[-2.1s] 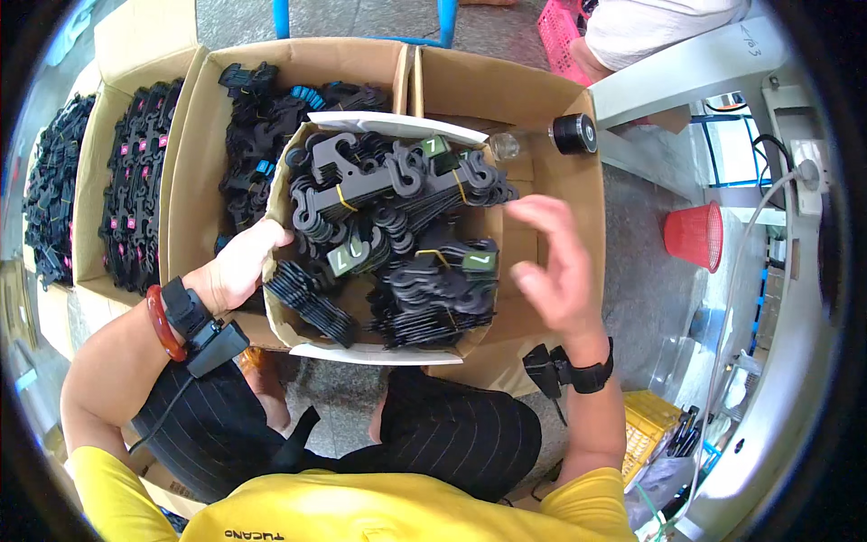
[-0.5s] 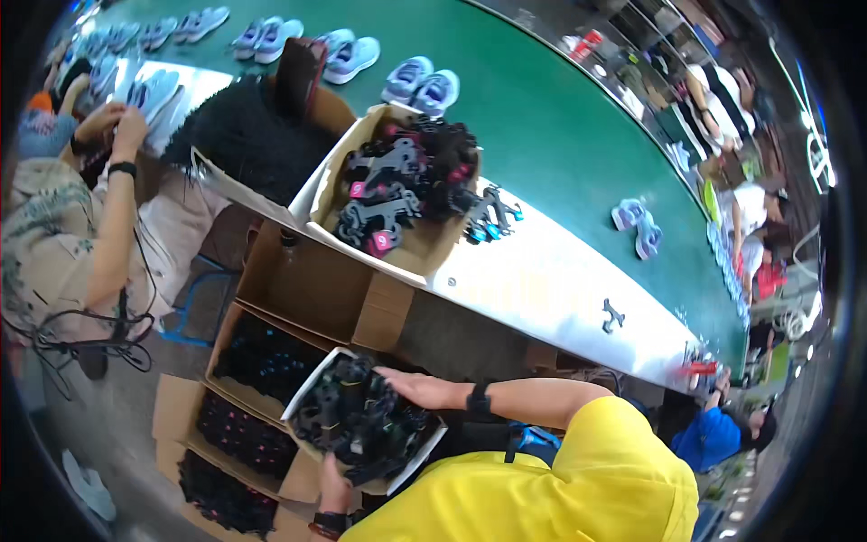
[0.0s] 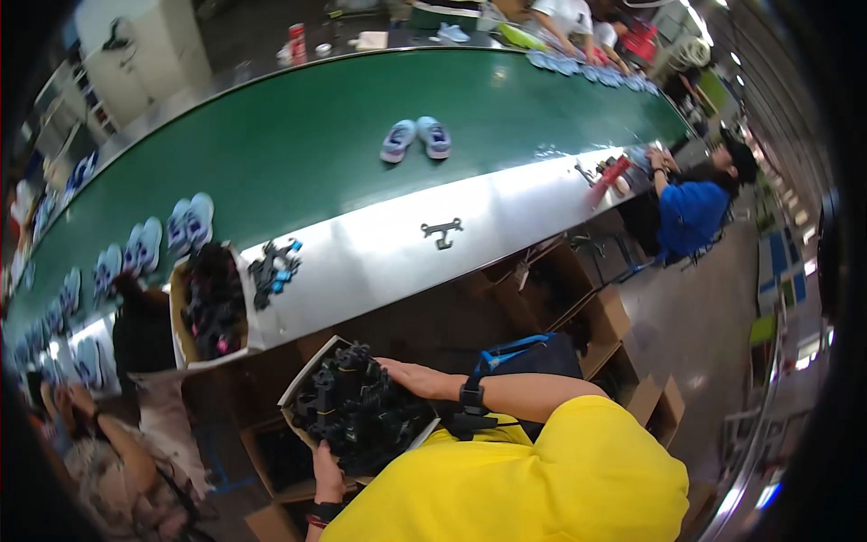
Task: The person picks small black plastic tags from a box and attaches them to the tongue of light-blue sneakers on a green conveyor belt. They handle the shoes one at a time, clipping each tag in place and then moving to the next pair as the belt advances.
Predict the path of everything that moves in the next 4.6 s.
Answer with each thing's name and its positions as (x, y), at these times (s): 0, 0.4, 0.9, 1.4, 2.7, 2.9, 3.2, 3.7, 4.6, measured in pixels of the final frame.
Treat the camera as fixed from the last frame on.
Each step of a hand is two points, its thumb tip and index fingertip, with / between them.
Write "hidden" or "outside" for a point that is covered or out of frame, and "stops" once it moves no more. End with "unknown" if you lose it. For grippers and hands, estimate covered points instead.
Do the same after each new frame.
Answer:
cardboard box of black hangers: (355, 406) (409, 309) (488, 256) (533, 225) (566, 200) (565, 197) (564, 199) (569, 188) (575, 184)
black hanger with orange label: (585, 173) (585, 173) (585, 173) (585, 173) (584, 189) (585, 191) (592, 189) (564, 181) (559, 193)
left hand: (325, 440)/(337, 428) (354, 341)/(363, 334) (439, 268)/(444, 259) (501, 228)/(501, 220) (539, 208)/(530, 202) (543, 205)/(532, 199) (540, 209)/(530, 204) (547, 203)/(538, 193) (561, 209)/(536, 203)
right hand: (387, 368)/(374, 359) (446, 271)/(426, 266) (539, 227)/(521, 235) (572, 201)/(560, 209) (586, 195)/(589, 189) (585, 198)/(590, 189) (590, 188)/(595, 187) (567, 186)/(567, 180) (565, 199)/(563, 188)

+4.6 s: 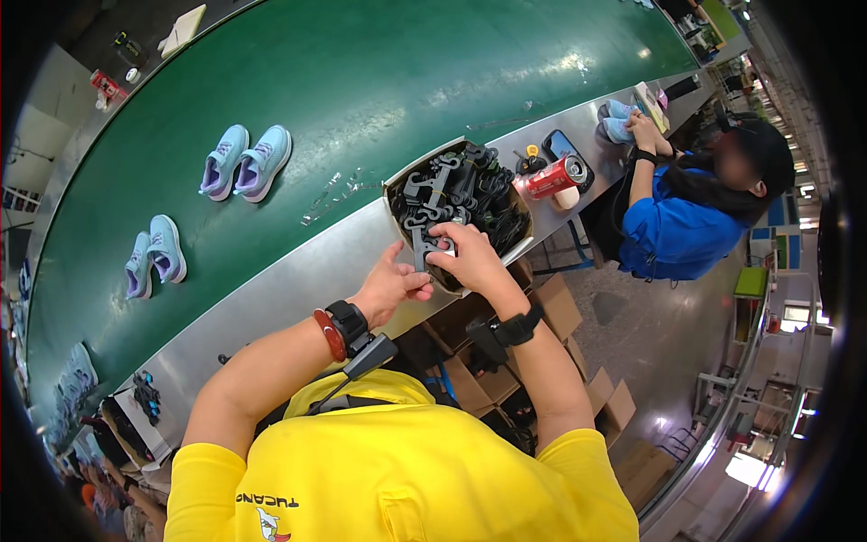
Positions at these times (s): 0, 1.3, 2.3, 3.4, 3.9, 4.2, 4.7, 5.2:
black hanger with orange label: (425, 247) (403, 270) stops
bundle of black hangers with green labels: hidden hidden (208, 383) (156, 440) (180, 424) (200, 415) (229, 393) (253, 366)
yellow rubber band: hidden hidden hidden (179, 408) (213, 414) (232, 410) hidden hidden
left hand: (427, 275)/(401, 245) (344, 281)/(352, 276) (267, 383)/(266, 328) (192, 430)/(216, 430) (211, 416)/(223, 407) (231, 415)/(230, 391) (246, 395)/(239, 367) (257, 370)/(249, 349)
right hand: (435, 258)/(436, 234) (512, 209)/(541, 197) (253, 373)/(242, 321) (194, 417)/(183, 404) (224, 425)/(222, 418) (240, 419)/(240, 415) (359, 370)/(359, 378) (417, 315)/(411, 320)

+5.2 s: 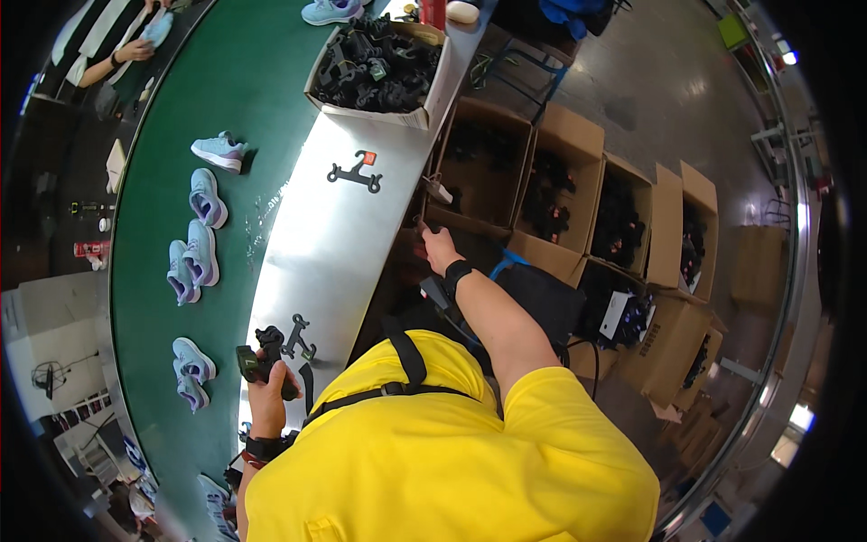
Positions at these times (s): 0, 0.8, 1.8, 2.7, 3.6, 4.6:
bundle of black hangers with green labels: (264, 360) (300, 357) (304, 354) hidden (306, 347) (306, 347)
light-blue sneaker: (190, 386) (190, 386) (191, 385) (187, 399) (183, 404) (169, 402)
light-blue sneaker: (194, 359) (194, 359) (194, 359) (194, 359) (192, 365) (179, 382)
black hanger with green label: hidden hidden hidden (213, 420) (204, 414) (187, 422)
left hand: (278, 364)/(270, 352) (297, 401)/(275, 385) (205, 409)/(204, 404) (210, 412)/(209, 410) (211, 422)/(209, 413) (184, 415)/(179, 399)
right hand: (419, 225)/(420, 233) (279, 372)/(282, 363) (249, 382)/(246, 373) (214, 416)/(220, 417) (210, 392)/(202, 389) (248, 357)/(240, 354)

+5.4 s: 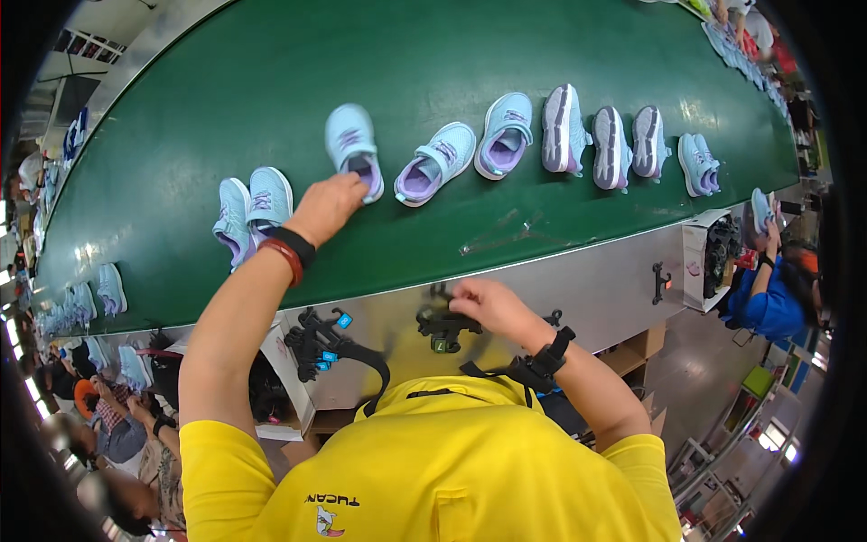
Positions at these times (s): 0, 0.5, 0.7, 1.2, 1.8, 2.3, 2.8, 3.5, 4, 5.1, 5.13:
light-blue sneaker: (354, 150) (347, 184) (356, 182) (365, 181) (361, 186) (366, 188) stops
light-blue sneaker: (435, 164) (435, 164) (435, 164) (434, 160) (432, 166) (409, 172) (416, 176) stops
light-blue sneaker: (504, 135) (504, 135) (504, 135) (504, 135) (504, 135) (504, 135) (504, 135) (466, 157) (471, 155) stops
light-blue sneaker: (564, 129) (564, 129) (564, 129) (564, 129) (564, 129) (564, 129) (564, 129) (564, 129) (564, 129) (544, 137) (546, 138)
black hanger with green label: (440, 297) (394, 253) (382, 268) (388, 241) (391, 234) (390, 249) (388, 251) stops
black hanger with green label: hidden hidden hidden hidden hidden hidden hidden (525, 228) (502, 242) (518, 200) (518, 199)
left hand: (355, 201)/(360, 193) (372, 234)/(372, 225) (366, 235)/(371, 225) (363, 250)/(382, 228) (364, 244)/(376, 232) (357, 259)/(381, 233) (441, 203)/(460, 182) (470, 210)/(476, 205) (467, 206)/(470, 201) (475, 216)/(491, 200) (476, 216)/(491, 200)
right hand: (453, 305)/(456, 297) (400, 255)/(400, 259) (388, 267)/(395, 276) (418, 206)/(420, 195) (424, 229)/(433, 214) (426, 224)/(417, 210) (491, 332)/(487, 307) (514, 226)/(510, 229) (491, 240)/(491, 248) (537, 193)/(543, 182) (538, 193)/(544, 183)

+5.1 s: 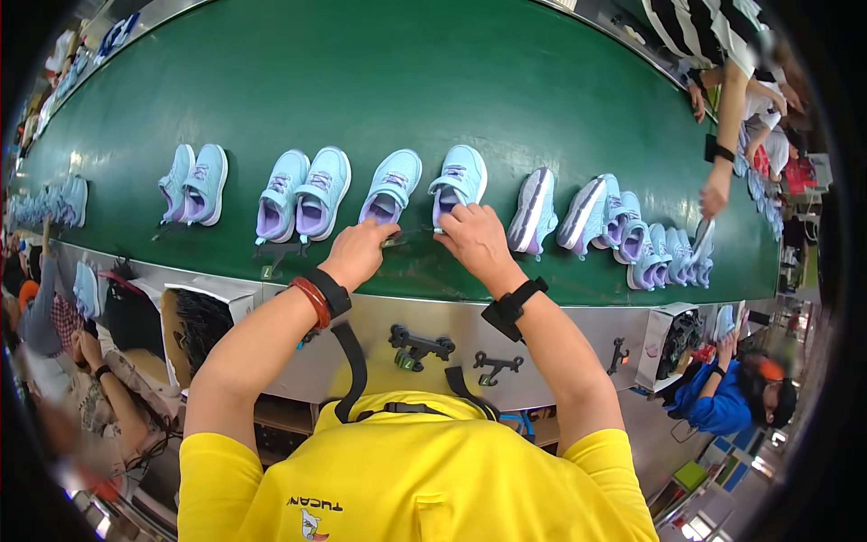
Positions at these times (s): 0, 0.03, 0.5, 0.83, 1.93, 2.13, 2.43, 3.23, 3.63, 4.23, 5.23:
light-blue sneaker: (458, 183) (459, 184) (465, 185) (447, 186) (432, 194) stops
light-blue sneaker: (532, 211) (532, 211) (532, 211) (532, 211) (502, 197) (476, 203) (469, 208) (474, 208) (484, 208) stops
light-blue sneaker: (584, 215) (584, 215) (584, 215) (584, 215) (584, 215) (584, 215) (584, 215) (584, 215) (584, 215) (581, 211) (549, 207)
black hanger with green label: (410, 237) (411, 236) (412, 239) (412, 250) (392, 258) stops
black hanger with green label: hidden hidden hidden hidden (465, 324) (501, 288) (492, 284) (489, 285) (489, 286) (497, 274) (506, 261)
left hand: (375, 243)/(395, 231) (376, 243)/(396, 232) (379, 245)/(395, 235) (382, 250)/(410, 236) (499, 248)/(506, 243) (478, 256)/(484, 247) (472, 260)/(477, 252) (476, 252)/(479, 245) (481, 253)/(485, 245) (482, 276)/(501, 258) (489, 264)/(496, 256)
right hand: (440, 236)/(447, 226) (441, 236)/(448, 227) (444, 238)/(450, 232) (445, 239)/(442, 223) (485, 332)/(484, 328) (510, 297)/(507, 282) (501, 296)/(497, 275) (493, 297)/(496, 272) (503, 295)/(497, 274) (577, 247)/(579, 234) (539, 260)/(546, 253)

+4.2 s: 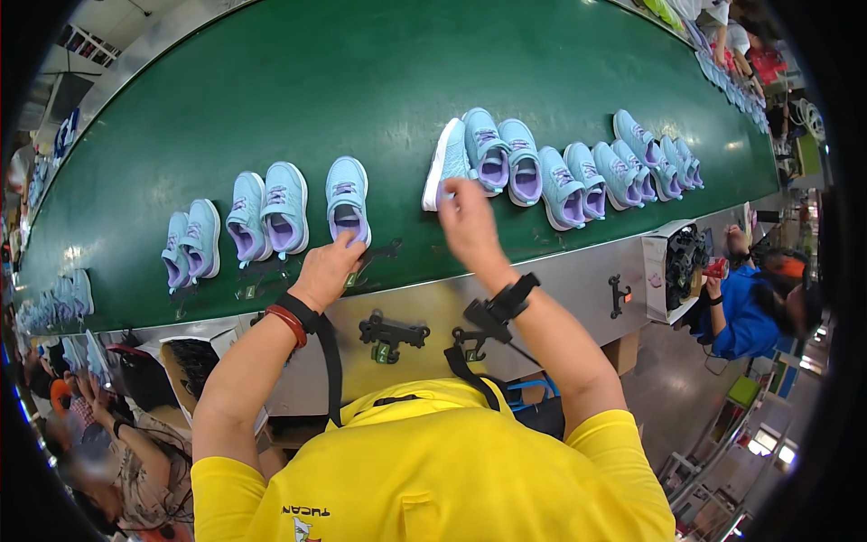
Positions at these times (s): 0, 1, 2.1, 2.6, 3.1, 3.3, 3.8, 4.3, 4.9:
light-blue sneaker: (348, 201) (349, 197) (322, 196) stops
light-blue sneaker: (447, 164) (418, 171) (363, 179) stops
light-blue sneaker: (485, 150) (485, 150) (482, 149) (454, 166) (435, 173) (442, 172) (423, 179) (414, 183) (410, 186)
light-blue sneaker: (520, 161) (520, 161) (520, 161) (520, 161) (520, 161) (520, 161) (492, 167) (486, 168) (497, 164)
black hanger with green label: (374, 259) (383, 243) hidden (348, 253) stops
black hanger with green label: hidden hidden hidden (485, 231) (483, 235) (451, 251) (481, 235) (454, 229) (446, 231)
left hand: (358, 265)/(371, 242) (361, 252)/(371, 240) (468, 194)/(482, 179) (462, 215)/(463, 208) (459, 209)/(460, 206) (450, 213)/(448, 212) (454, 234)/(464, 223) (432, 234)/(441, 226) (428, 236)/(435, 230)
right hand: (448, 207)/(447, 191) (412, 233)/(416, 223) (433, 337)/(436, 323) (495, 243)/(491, 234) (479, 233)/(482, 243) (464, 252)/(463, 261) (504, 205)/(496, 190) (485, 225)/(493, 214) (486, 219)/(490, 213)

